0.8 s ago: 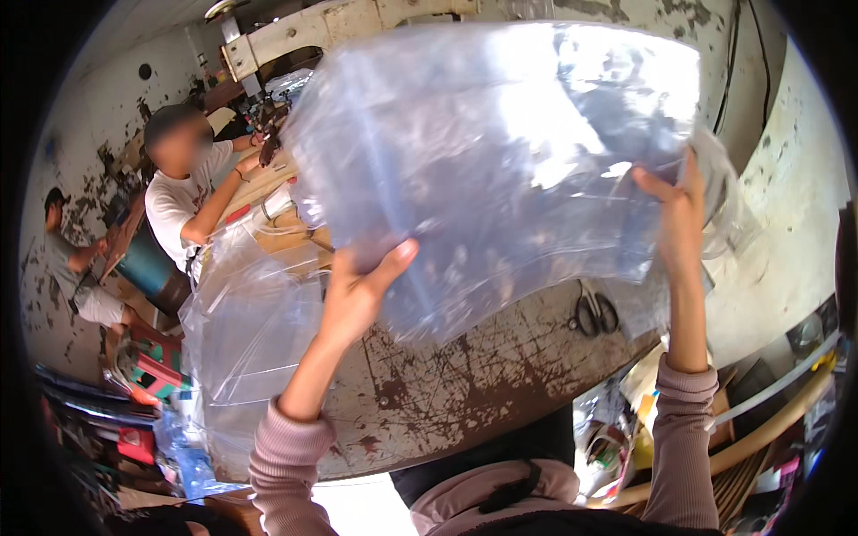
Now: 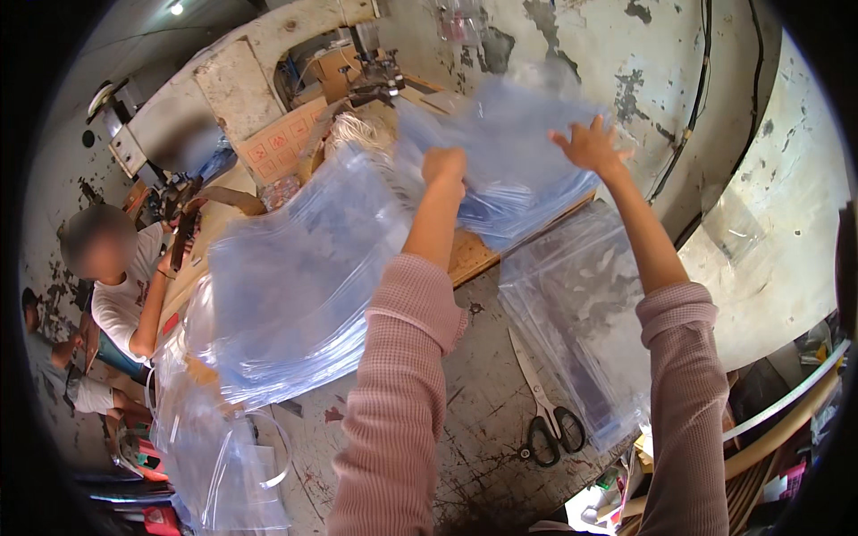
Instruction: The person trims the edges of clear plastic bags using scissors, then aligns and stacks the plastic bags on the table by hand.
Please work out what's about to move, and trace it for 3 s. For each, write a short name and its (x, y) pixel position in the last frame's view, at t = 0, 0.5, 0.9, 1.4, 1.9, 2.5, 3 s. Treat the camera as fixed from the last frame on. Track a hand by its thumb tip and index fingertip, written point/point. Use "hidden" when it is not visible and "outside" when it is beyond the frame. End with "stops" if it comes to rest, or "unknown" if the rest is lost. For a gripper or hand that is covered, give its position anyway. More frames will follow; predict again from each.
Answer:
bunch of clear bluish plastic bags: (306, 261) (306, 261) (306, 261) (306, 261) (306, 261) (310, 262) (292, 283)
left hand: (455, 137)/(448, 141) (473, 115)/(464, 119) outside/(377, 513) outside outside outside outside
right hand: (550, 128)/(569, 105) (553, 169)/(576, 146) (642, 373)/(661, 328) (631, 375)/(662, 337) (318, 374)/(309, 326) (298, 300)/(296, 260) (269, 368)/(267, 302)

